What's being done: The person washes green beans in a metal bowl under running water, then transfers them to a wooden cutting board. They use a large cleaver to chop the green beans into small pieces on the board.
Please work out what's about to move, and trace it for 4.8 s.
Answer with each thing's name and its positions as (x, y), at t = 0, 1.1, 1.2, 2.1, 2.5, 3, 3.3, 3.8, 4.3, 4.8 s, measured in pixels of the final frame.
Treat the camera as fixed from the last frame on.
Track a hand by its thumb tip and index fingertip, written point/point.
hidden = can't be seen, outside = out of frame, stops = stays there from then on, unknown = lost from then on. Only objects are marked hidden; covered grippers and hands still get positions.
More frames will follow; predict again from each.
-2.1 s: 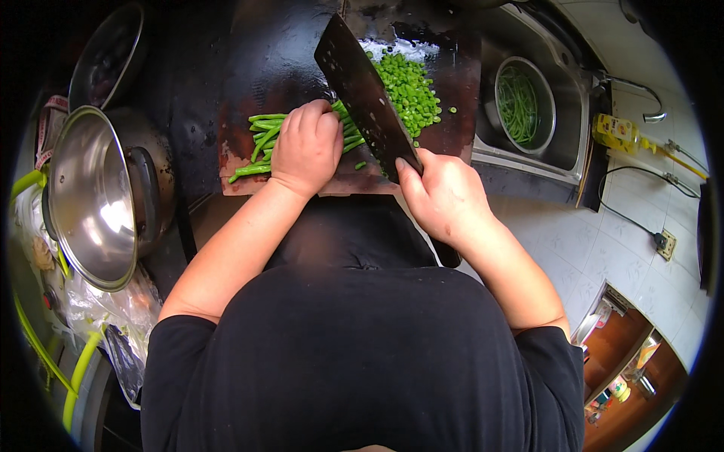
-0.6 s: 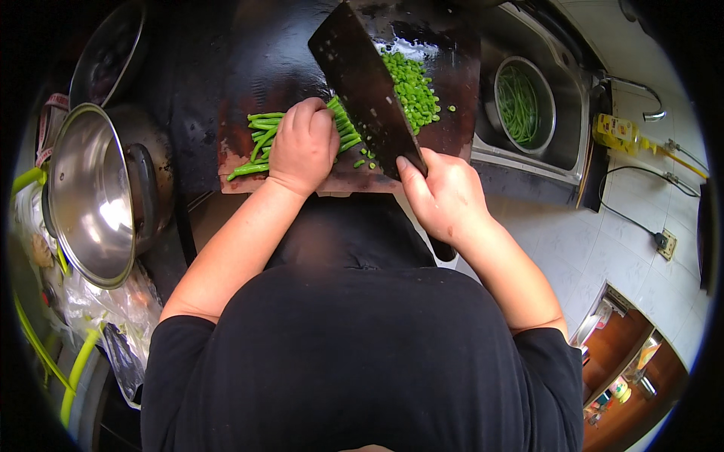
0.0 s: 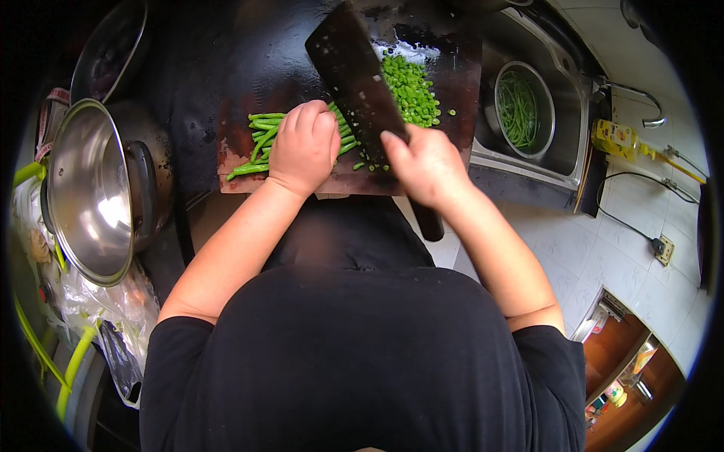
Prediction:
large dark cleaver: (360, 85) (357, 90) (345, 82) (415, 77) (439, 80) (452, 81) (454, 83) (446, 87) (424, 146) (430, 124)
pile of chopped green beans: (407, 90) (407, 90) (407, 90) (407, 90) (407, 90) (407, 90) (407, 90) (407, 90) (407, 90) (419, 77)
left hand: (334, 127)/(333, 117) (331, 124)/(333, 115) (329, 123)/(331, 114) (336, 119)/(330, 102) (352, 167)/(348, 161) (314, 137)/(311, 134) (320, 148)/(319, 143) (334, 155)/(330, 148) (333, 149)/(311, 96) (329, 147)/(311, 109)
right hand: (386, 139)/(393, 148) (389, 143)/(397, 151) (378, 140)/(387, 149) (448, 125)/(451, 128) (473, 133)/(470, 139) (487, 140)/(477, 142) (486, 140)/(480, 145) (481, 147)/(470, 146) (478, 190)/(484, 190) (479, 163)/(481, 162)

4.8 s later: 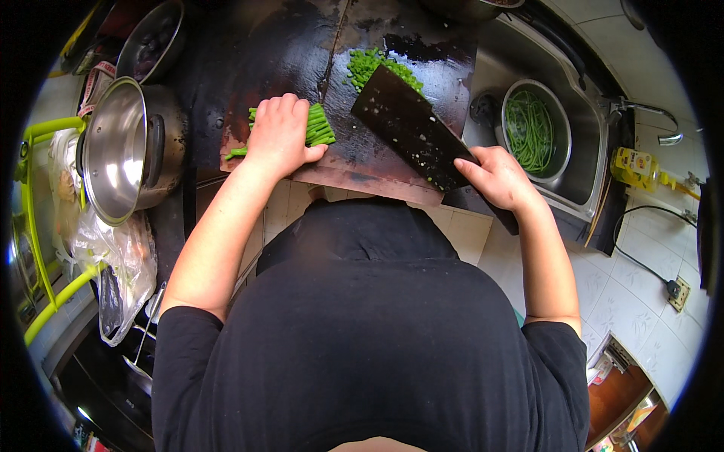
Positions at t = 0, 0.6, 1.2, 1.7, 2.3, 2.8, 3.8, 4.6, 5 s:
large dark cleaver: (412, 127) (414, 113) (387, 110) (359, 100) (371, 108) (358, 90) (369, 83) (370, 85) (358, 98)
bunch of long green beans: (287, 129) (315, 131) stops
pile of chopped green beans: (387, 77) (367, 71) (374, 78) stops
left hand: (319, 144)/(304, 108) (351, 142)/(334, 108) (343, 125)/(339, 110) (343, 129)/(340, 116) (343, 124)/(339, 115) (343, 126)/(340, 112) (344, 125)/(337, 119) stops
right hand: (459, 167)/(466, 169) (456, 160)/(461, 164) (427, 177)/(427, 172) (398, 159)/(408, 165) (409, 170)/(415, 167) (389, 143)/(401, 152) (399, 148)/(409, 152) (395, 144)/(404, 148) (392, 153)/(406, 163)

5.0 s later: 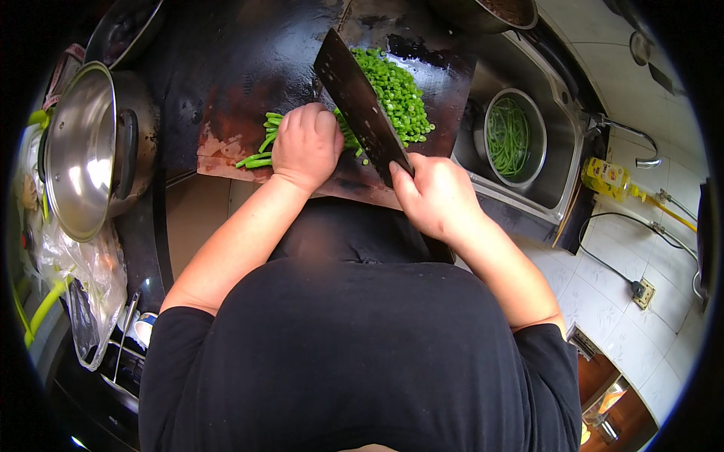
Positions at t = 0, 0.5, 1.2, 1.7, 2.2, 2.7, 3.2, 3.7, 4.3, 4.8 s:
large dark cleaver: (361, 102) (377, 84) (422, 92) (420, 95) (388, 108) (366, 111) (350, 96) (360, 109) (365, 93) (342, 91)
pile of chopped green beans: (394, 97) (418, 102) (395, 98) stops
left hand: (334, 128)/(330, 120) (333, 123)/(331, 114) (340, 149)/(340, 143) (332, 150)/(331, 143) (325, 139)/(320, 108) (329, 131)/(326, 111) (331, 133)/(329, 113) (332, 132)/(327, 115) (327, 130)/(327, 111) (328, 135)/(324, 128)
right hand: (395, 167)/(404, 174) (402, 135)/(407, 142) (444, 149)/(438, 156) (440, 154)/(438, 162) (419, 171)/(420, 172) (399, 177)/(402, 175) (377, 157)/(383, 162) (392, 177)/(397, 178) (391, 166)/(395, 165) (372, 160)/(382, 170)

